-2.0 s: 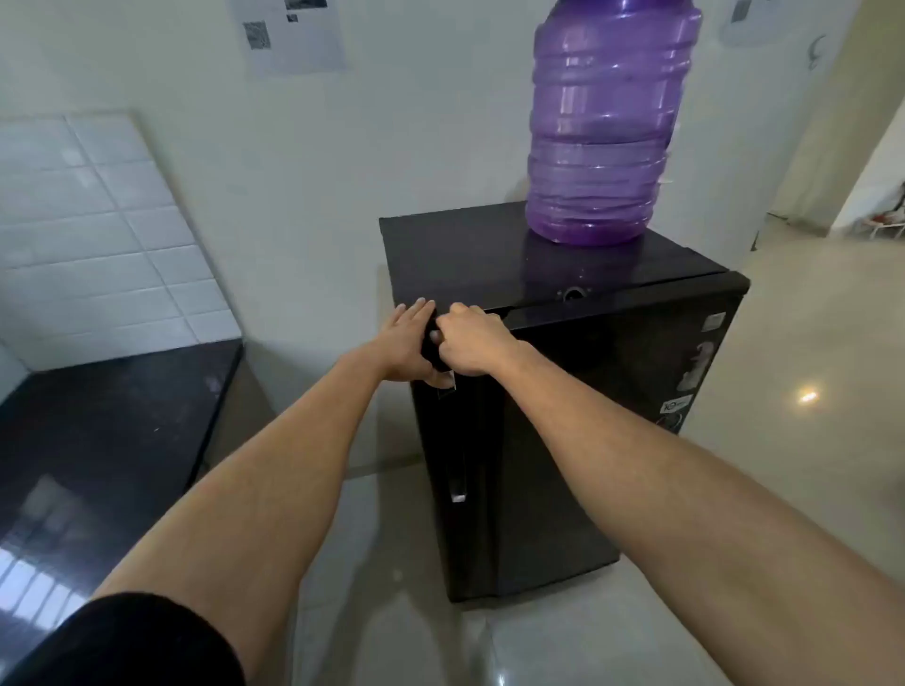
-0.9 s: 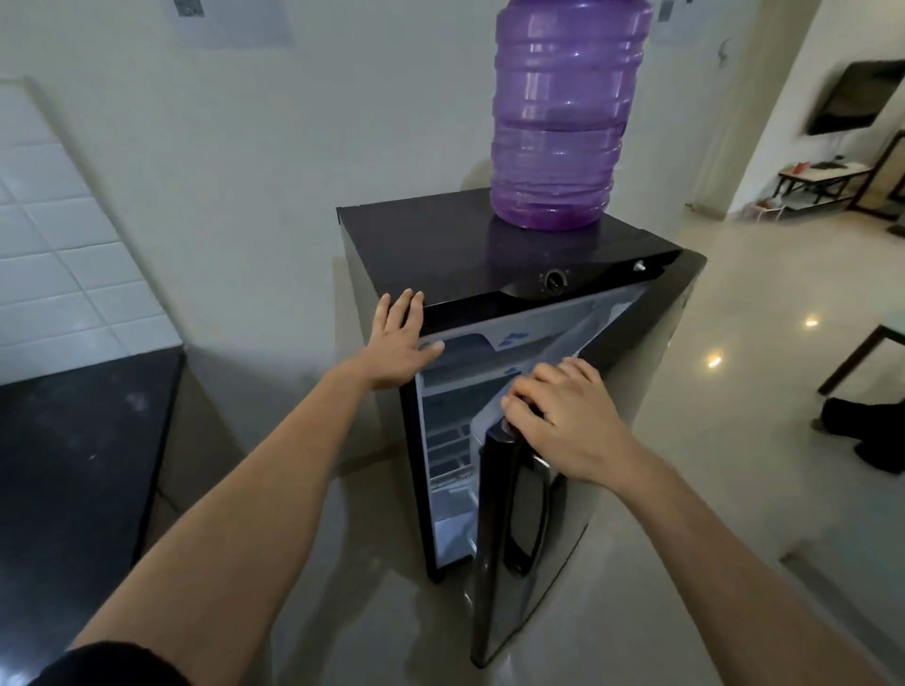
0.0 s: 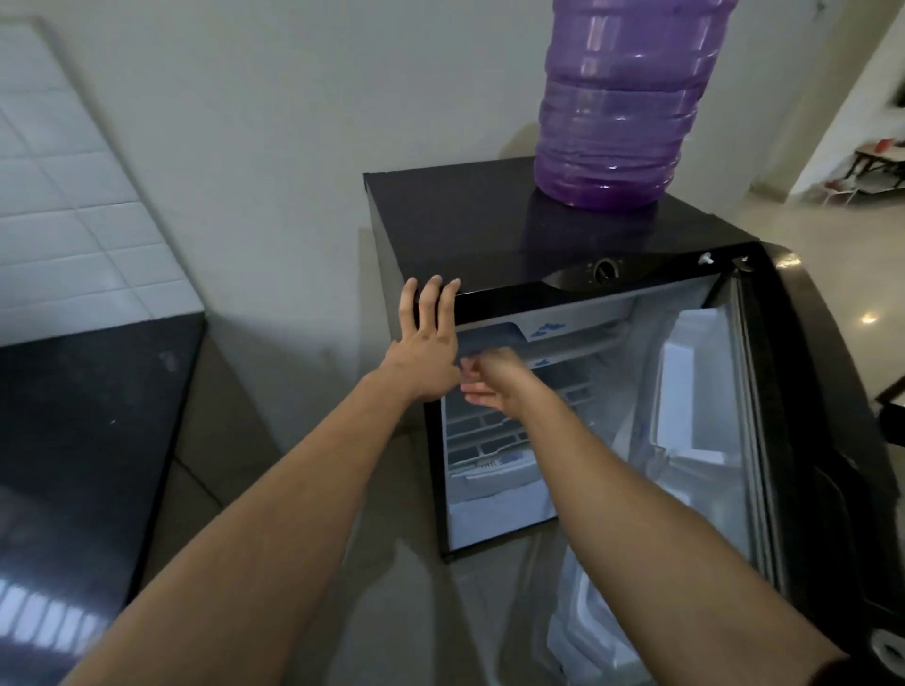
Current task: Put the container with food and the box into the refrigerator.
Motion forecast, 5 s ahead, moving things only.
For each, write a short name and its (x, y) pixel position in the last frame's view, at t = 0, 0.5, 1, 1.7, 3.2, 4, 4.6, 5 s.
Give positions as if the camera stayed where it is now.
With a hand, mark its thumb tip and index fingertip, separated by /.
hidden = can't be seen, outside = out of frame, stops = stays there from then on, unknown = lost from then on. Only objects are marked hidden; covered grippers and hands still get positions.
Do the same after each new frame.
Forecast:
white freezer flap: (544, 327) (551, 322) (633, 352) (666, 379) hidden hidden hidden hidden
chocolate brownie tub: hidden hidden hidden hidden outside outside (134, 678) outside
left hand: (446, 362)/(444, 282) (447, 361)/(452, 283) (449, 368)/(454, 287) (449, 367)/(452, 283) outside outside outside outside
right hand: (465, 369)/(463, 366) (478, 321)/(478, 322) (588, 404)/(628, 388) (667, 424)/(711, 391) outside outside (199, 627)/(201, 638) (217, 624)/(215, 640)

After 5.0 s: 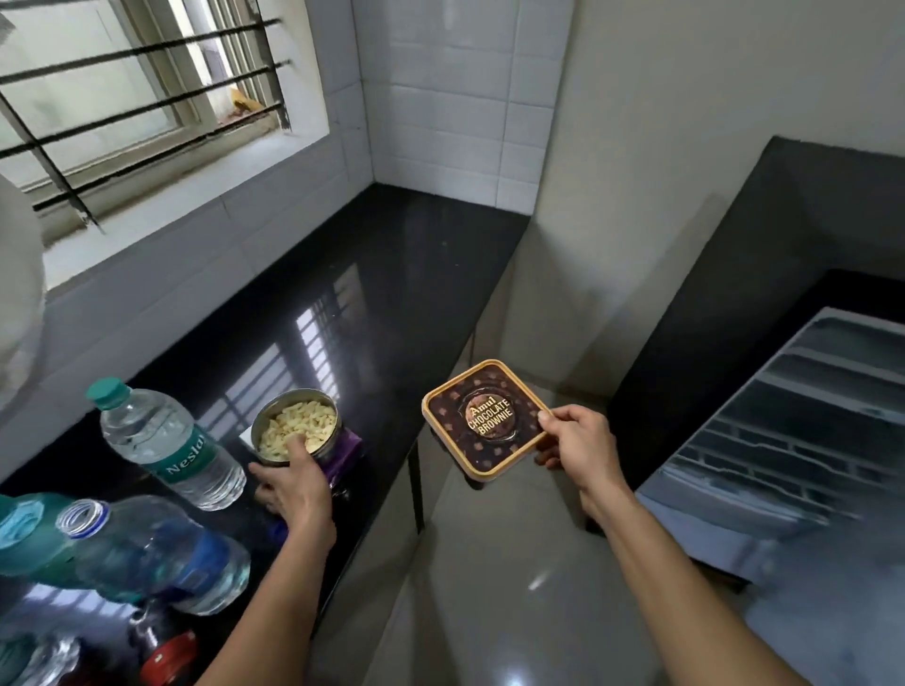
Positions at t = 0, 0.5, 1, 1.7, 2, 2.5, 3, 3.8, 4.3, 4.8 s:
chocolate brownie tub: (488, 419) (681, 418) outside hidden hidden hidden hidden hidden hidden hidden
left hand: (292, 436)/(253, 470) (696, 439)/(636, 400) (898, 404)/(855, 379) (840, 337)/(821, 341) (890, 348)/(886, 340) outside outside (735, 382)/(723, 368) (406, 443)/(395, 443) (276, 439)/(260, 462)
right hand: (546, 415)/(540, 424) (761, 444)/(750, 454) outside outside outside (825, 380)/(853, 343) (788, 353)/(798, 323) (710, 455)/(711, 442) (447, 457)/(448, 437) (355, 422)/(343, 419)

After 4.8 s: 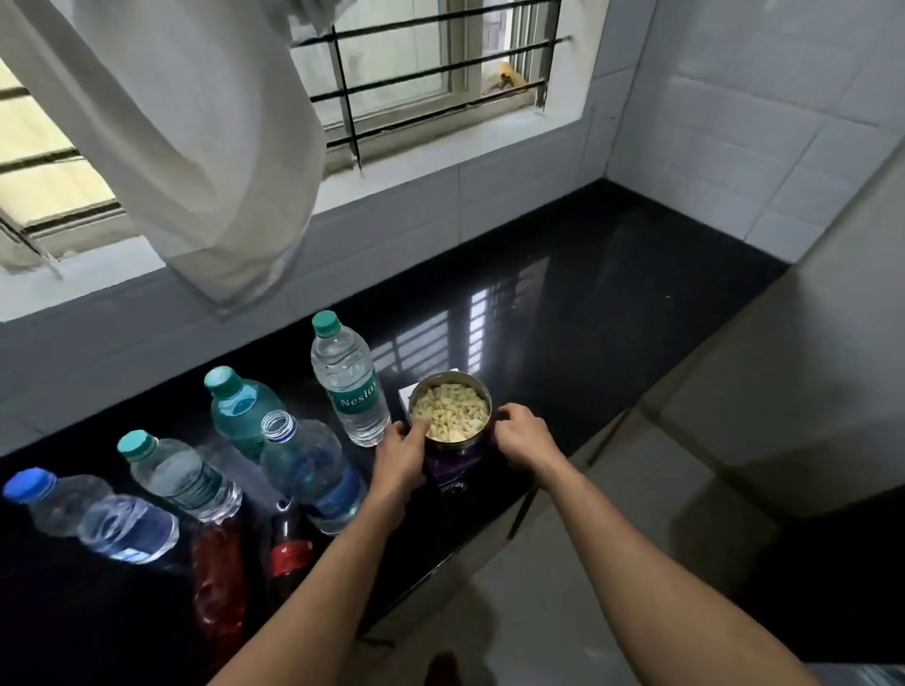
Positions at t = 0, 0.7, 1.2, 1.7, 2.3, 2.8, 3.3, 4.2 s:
steel bowl of food: (451, 412) (566, 455) (875, 659) outside outside outside outside hidden
purple and white box: (450, 447) (590, 489) outside outside outside outside outside hidden
left hand: (428, 411)/(406, 421) (541, 451)/(552, 455) (841, 625)/(840, 622) outside outside unknown
right hand: (503, 429)/(491, 418) (631, 504)/(644, 511) outside outside outside unknown

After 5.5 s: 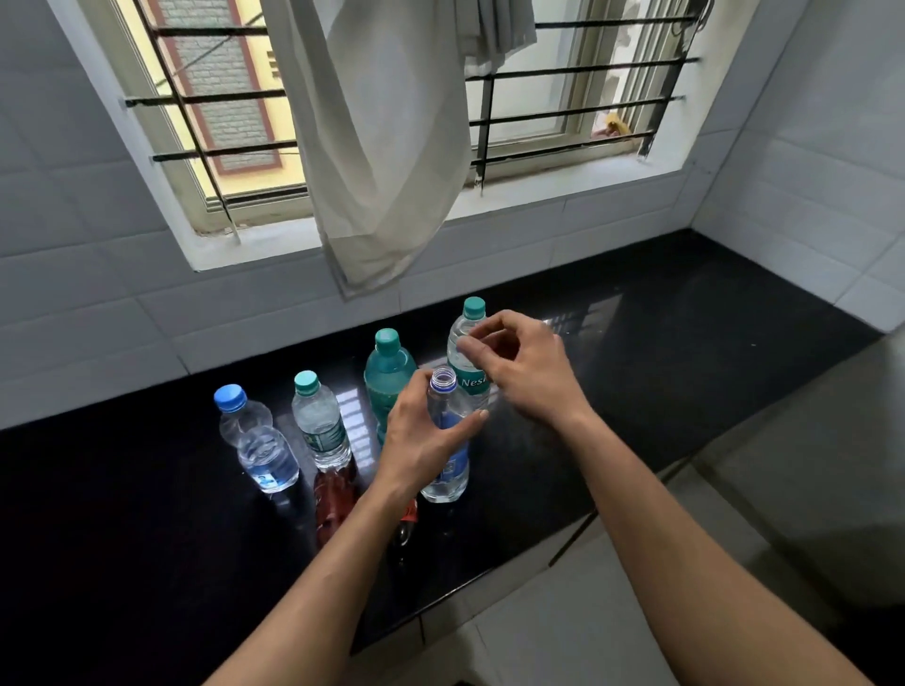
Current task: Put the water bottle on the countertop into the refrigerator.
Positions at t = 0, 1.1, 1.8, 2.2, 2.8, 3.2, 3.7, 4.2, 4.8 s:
clear water bottle with green label: (471, 361) (471, 361) (472, 360) (471, 363) (469, 365) (470, 366) (471, 338) (472, 350) (542, 406)
clear water bottle with blue label: (445, 441) (445, 449) (444, 442) (444, 442) (444, 442) (444, 442) (444, 442) (444, 451) (580, 525)
dark blue bottle cap: hidden (443, 379) (448, 382) (448, 382) (448, 382) (448, 382) (448, 381) (444, 395) (621, 488)
left hand: (485, 414)/(453, 386) (477, 430)/(457, 396) (474, 351)/(463, 314) (483, 359)/(454, 335) (485, 357)/(462, 328) (487, 356)/(466, 326) (451, 311)/(450, 284) (486, 317)/(469, 290) (599, 392)/(582, 372)
right hand: (459, 351)/(469, 348) (416, 372)/(451, 379) (487, 315)/(470, 300) (472, 318)/(474, 291) (465, 310)/(479, 302) (467, 306)/(484, 305) (419, 403)/(437, 375) (427, 412)/(437, 384) (617, 508)/(649, 498)

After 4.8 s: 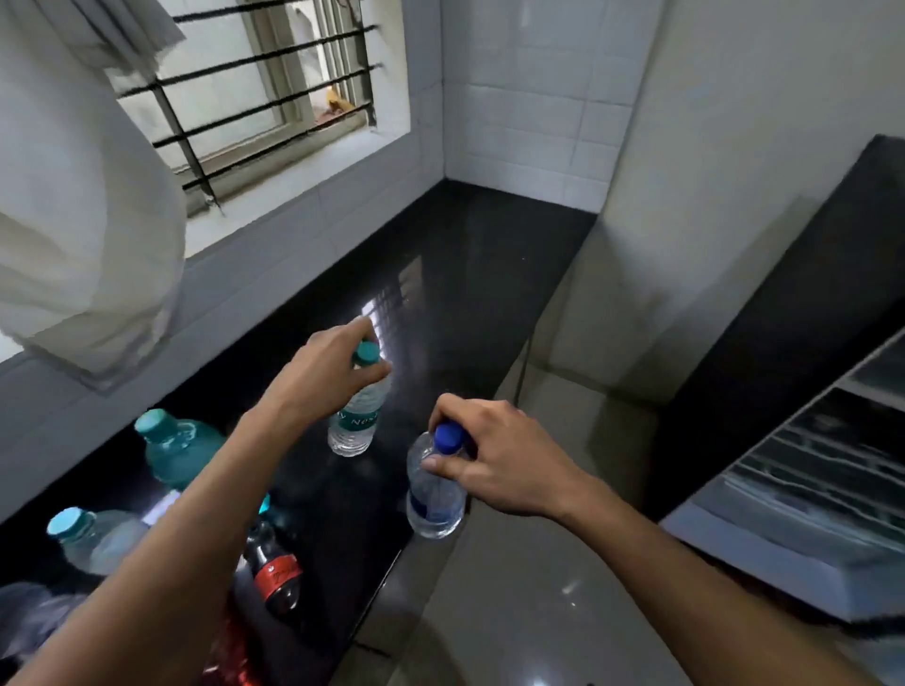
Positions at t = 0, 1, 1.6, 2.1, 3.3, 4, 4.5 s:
clear water bottle with green label: (358, 403) outside outside outside hidden hidden hidden
clear water bottle with blue label: (437, 484) outside outside outside hidden hidden hidden
dark blue bottle cap: (448, 437) outside outside hidden hidden hidden hidden
teal plastic bottle: (191, 455) (191, 455) (191, 455) (191, 455) (191, 455) (191, 455) (248, 417)
left hand: (396, 366)/(372, 357) outside outside outside (742, 497)/(734, 487) (230, 442)/(143, 459) (290, 416)/(230, 393)
right hand: (438, 462)/(457, 439) outside outside outside (802, 487)/(817, 478) (193, 438)/(167, 403) (227, 406)/(219, 378)

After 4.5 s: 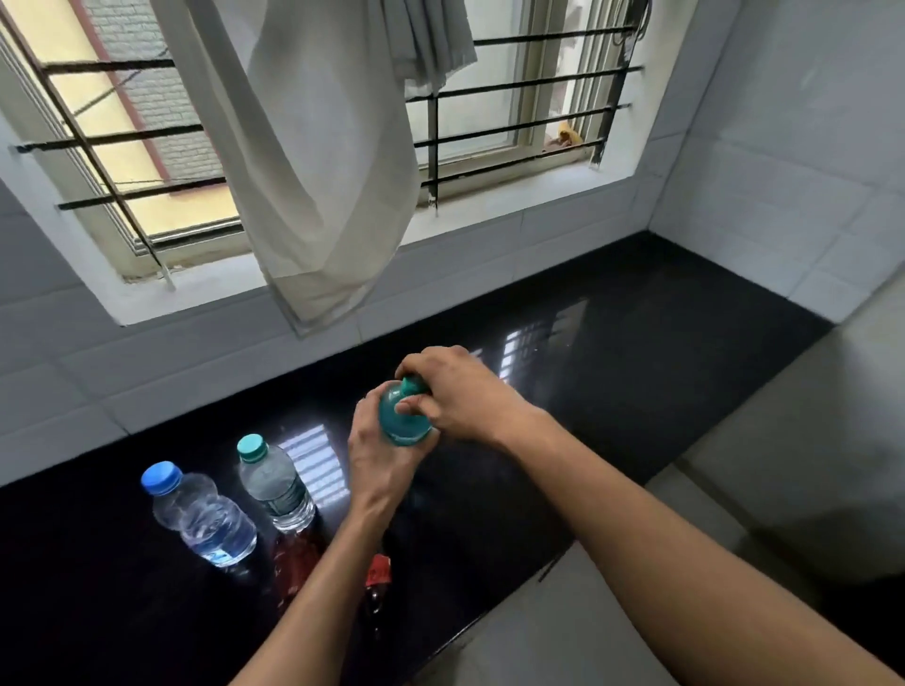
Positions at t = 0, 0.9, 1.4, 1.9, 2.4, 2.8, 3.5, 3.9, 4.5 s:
teal plastic bottle: (404, 414) outside outside outside outside hidden outside hidden hidden
left hand: (441, 430)/(400, 386) outside outside unknown
right hand: (401, 404)/(401, 374) outside unknown

